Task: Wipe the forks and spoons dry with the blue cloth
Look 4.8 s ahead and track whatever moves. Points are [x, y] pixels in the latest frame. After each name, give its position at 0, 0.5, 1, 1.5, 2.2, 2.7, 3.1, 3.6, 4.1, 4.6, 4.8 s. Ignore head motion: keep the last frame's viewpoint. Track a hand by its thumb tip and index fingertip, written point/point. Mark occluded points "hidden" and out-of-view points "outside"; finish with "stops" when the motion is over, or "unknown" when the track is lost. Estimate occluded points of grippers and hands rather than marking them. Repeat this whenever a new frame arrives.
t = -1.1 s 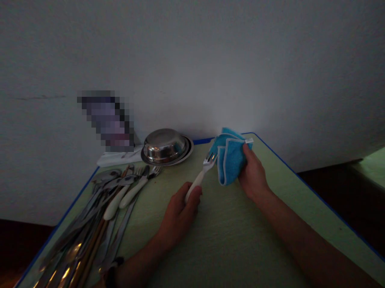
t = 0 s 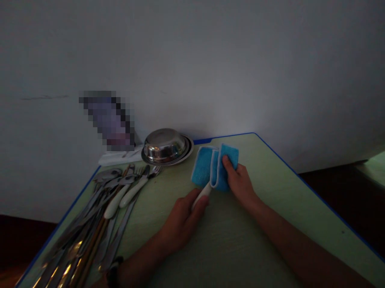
fork with white handle: [208, 187] [206, 187] [199, 177] [194, 170] [181, 166] [183, 167] [185, 167] [186, 168] [196, 175] [203, 198] [204, 197]
blue cloth: [215, 167] [211, 167] [210, 163] [221, 155] [229, 152] [226, 154] [225, 154] [223, 157] [208, 169] [201, 177] [203, 176]
left hand: [207, 198]/[209, 206] [205, 195]/[207, 202] [192, 189]/[194, 182] [183, 186]/[187, 178] [176, 183]/[181, 177] [179, 184]/[184, 179] [179, 185]/[185, 180] [180, 186]/[186, 181] [194, 192]/[201, 185] [208, 223]/[212, 234] [209, 219]/[212, 229]
right hand: [223, 157]/[226, 175] [214, 166]/[212, 172] [222, 156]/[213, 159] [240, 152]/[231, 147] [247, 150]/[240, 146] [243, 151]/[237, 146] [242, 151]/[235, 146] [239, 152]/[232, 147] [216, 166]/[212, 168] [204, 178]/[203, 174] [207, 174]/[204, 173]

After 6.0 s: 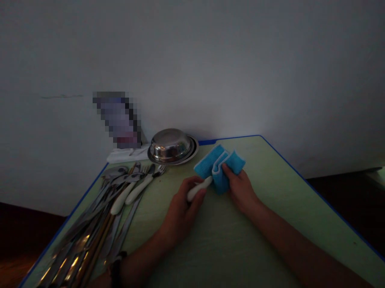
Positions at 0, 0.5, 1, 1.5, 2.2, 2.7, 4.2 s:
fork with white handle: [207, 182] [210, 184] [218, 186] [201, 181] [209, 177] stops
blue cloth: [219, 166] [220, 167] [222, 164] [208, 161] [213, 156] stops
left hand: [204, 192]/[203, 184] [208, 197]/[205, 184] [212, 208]/[215, 193] [204, 185]/[199, 182] [197, 181]/[205, 201] [211, 193]/[207, 207] [207, 196]/[210, 186]
right hand: [223, 166]/[219, 166] [227, 162]/[222, 164] [224, 164]/[221, 163] [217, 155]/[210, 156] [217, 153]/[215, 154] [215, 155]/[212, 159] [212, 161]/[214, 158]

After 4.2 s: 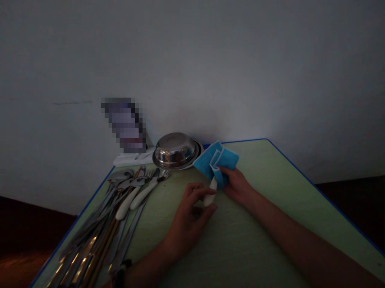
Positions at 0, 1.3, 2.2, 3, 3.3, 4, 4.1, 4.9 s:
fork with white handle: [214, 184] hidden [211, 186] [205, 187] [184, 170] [134, 140] [137, 140] [152, 140]
blue cloth: [216, 162] [210, 167] [215, 164] [211, 167] [201, 151] [152, 118] [154, 117] [156, 106]
right hand: [217, 166]/[218, 163] [212, 172]/[210, 167] [219, 160]/[217, 160] [216, 164]/[211, 164] [203, 146]/[202, 154] [145, 120]/[155, 125] [146, 116]/[156, 125] [157, 97]/[163, 116]

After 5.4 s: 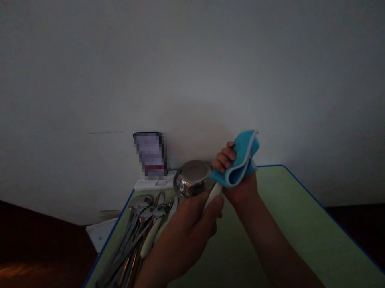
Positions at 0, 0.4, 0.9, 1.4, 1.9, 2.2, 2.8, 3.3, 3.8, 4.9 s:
fork with white handle: [217, 190] [211, 184] [216, 197] [225, 220] [228, 227] [212, 220] [221, 242] [220, 239] [224, 226] [223, 233]
blue cloth: [239, 159] [214, 149] [238, 178] [258, 215] [264, 196] [278, 182] [260, 232] [256, 217] [250, 233] [254, 245]
left hand: [220, 200]/[218, 220] [218, 197]/[216, 203] [217, 211]/[212, 208] [228, 236]/[221, 218] [232, 245]/[238, 215] [217, 236]/[218, 205] [220, 264]/[231, 229] [224, 255]/[227, 224] [231, 245]/[230, 217] [229, 250]/[231, 222]
right hand: [240, 141]/[230, 150] [221, 145]/[211, 155] [239, 180]/[232, 177] [257, 222]/[244, 205] [274, 183]/[253, 181] [286, 172]/[263, 163] [258, 219]/[237, 216] [254, 215]/[235, 193] [253, 193]/[238, 194] [247, 241]/[236, 224]

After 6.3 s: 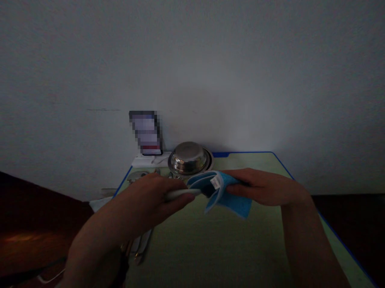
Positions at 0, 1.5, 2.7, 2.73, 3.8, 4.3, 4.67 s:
fork with white handle: [194, 192] [200, 187] [202, 188] [202, 188] [205, 182] [214, 188] [215, 186]
blue cloth: [222, 194] [223, 196] [225, 204] [225, 204] [234, 198] [238, 175] [239, 175]
left hand: [193, 198]/[191, 200] [199, 194]/[199, 189] [206, 194]/[203, 192] [206, 194]/[202, 191] [206, 188]/[199, 191] [200, 206]/[220, 177] [194, 215]/[208, 183]
right hand: [228, 191]/[209, 177] [219, 188]/[214, 190] [217, 193]/[209, 191] [217, 192]/[209, 190] [222, 180]/[223, 181] [236, 161]/[232, 157] [237, 159]/[230, 158]

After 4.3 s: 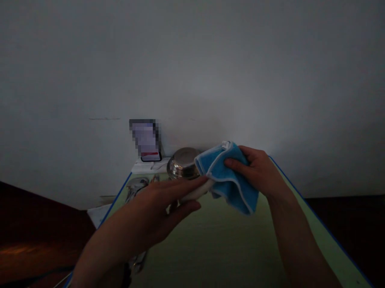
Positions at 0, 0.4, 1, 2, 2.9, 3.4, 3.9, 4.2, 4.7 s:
fork with white handle: [206, 186] [208, 185] [202, 176] [203, 186] [203, 187] [203, 187] [199, 187] [199, 185] [200, 190]
blue cloth: [229, 175] [229, 175] [234, 184] [235, 204] [233, 204] [234, 205] [233, 205] [231, 201] [231, 208]
left hand: [194, 202]/[211, 176] [189, 211]/[202, 182] [184, 189]/[188, 175] [200, 198]/[204, 181] [201, 196]/[202, 183] [201, 197]/[202, 184] [198, 198]/[199, 187] [199, 194]/[196, 185] [201, 197]/[199, 192]
right hand: [226, 162]/[224, 160] [227, 161]/[222, 161] [226, 168]/[224, 170] [218, 187]/[214, 185] [217, 188]/[214, 186] [218, 188]/[214, 187] [219, 187]/[215, 186] [215, 184]/[212, 182] [213, 192]/[215, 191]

